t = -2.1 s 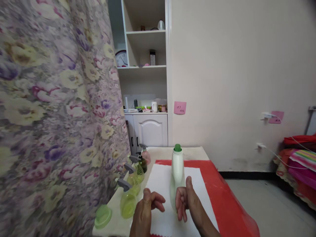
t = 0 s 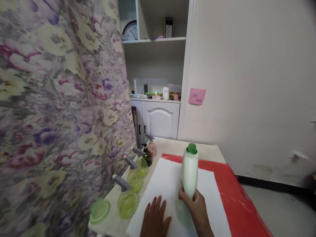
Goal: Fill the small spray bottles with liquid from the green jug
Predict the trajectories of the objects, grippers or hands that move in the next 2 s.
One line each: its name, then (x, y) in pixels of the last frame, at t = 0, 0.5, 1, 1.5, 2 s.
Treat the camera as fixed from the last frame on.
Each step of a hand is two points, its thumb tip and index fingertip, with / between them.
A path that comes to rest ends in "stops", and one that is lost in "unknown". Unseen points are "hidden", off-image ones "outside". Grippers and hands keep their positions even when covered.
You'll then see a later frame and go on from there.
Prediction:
pale green detergent jug: (188, 183) (196, 183) (217, 195) (206, 184) (201, 181)
right hand: (180, 191)/(182, 195) (194, 185)/(199, 204) (220, 204)/(228, 225) (208, 187)/(213, 205) (202, 183)/(208, 200)

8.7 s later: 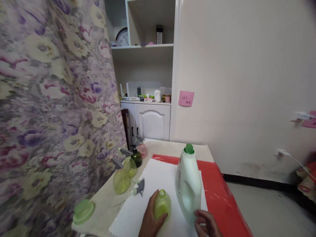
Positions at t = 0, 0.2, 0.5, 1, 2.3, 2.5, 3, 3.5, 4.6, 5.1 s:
pale green detergent jug: (189, 184) (189, 184) (188, 184) (193, 182) hidden hidden hidden (192, 207) stops
left hand: (164, 212)/(158, 192) (164, 215)/(157, 193) (164, 217)/(157, 193) (164, 220)/(158, 193) (163, 199)/(167, 192) (164, 198)/(167, 193) stops

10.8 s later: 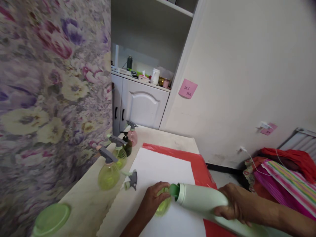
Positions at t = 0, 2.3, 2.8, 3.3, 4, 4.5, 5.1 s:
pale green detergent jug: (209, 204) (175, 161) stops
round yellow-green spray bottle: (162, 202) (165, 202) (173, 211) (180, 220) (181, 221) (180, 220) (183, 225)
grey trigger spray head: (132, 180) (132, 180) (134, 174) (132, 179) (192, 187) (198, 191) (187, 200)
left hand: (170, 194)/(172, 189) (169, 197)/(172, 188) (141, 185)/(143, 180) (125, 189)/(129, 185) (209, 201)/(195, 183) (210, 202)/(198, 189) (197, 214)/(189, 199)
right hand: (218, 211)/(224, 214) (165, 220)/(171, 190) unknown

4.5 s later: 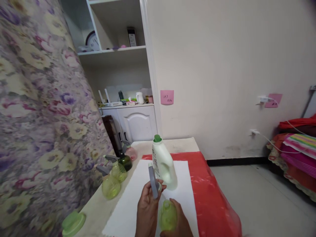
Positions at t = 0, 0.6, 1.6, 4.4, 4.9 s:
round yellow-green spray bottle: (168, 217) (168, 219) (169, 227) (172, 220) (173, 222)
grey trigger spray head: (154, 182) (160, 194) (162, 197) (157, 197) (158, 197)
left hand: (160, 189)/(157, 182) (165, 204)/(163, 194) (169, 208)/(167, 201) (165, 205)/(165, 199) (168, 206)/(168, 201)
right hand: outside/(171, 200) outside/(170, 201) outside/(171, 205) (177, 202)/(164, 202) (178, 203)/(166, 200)

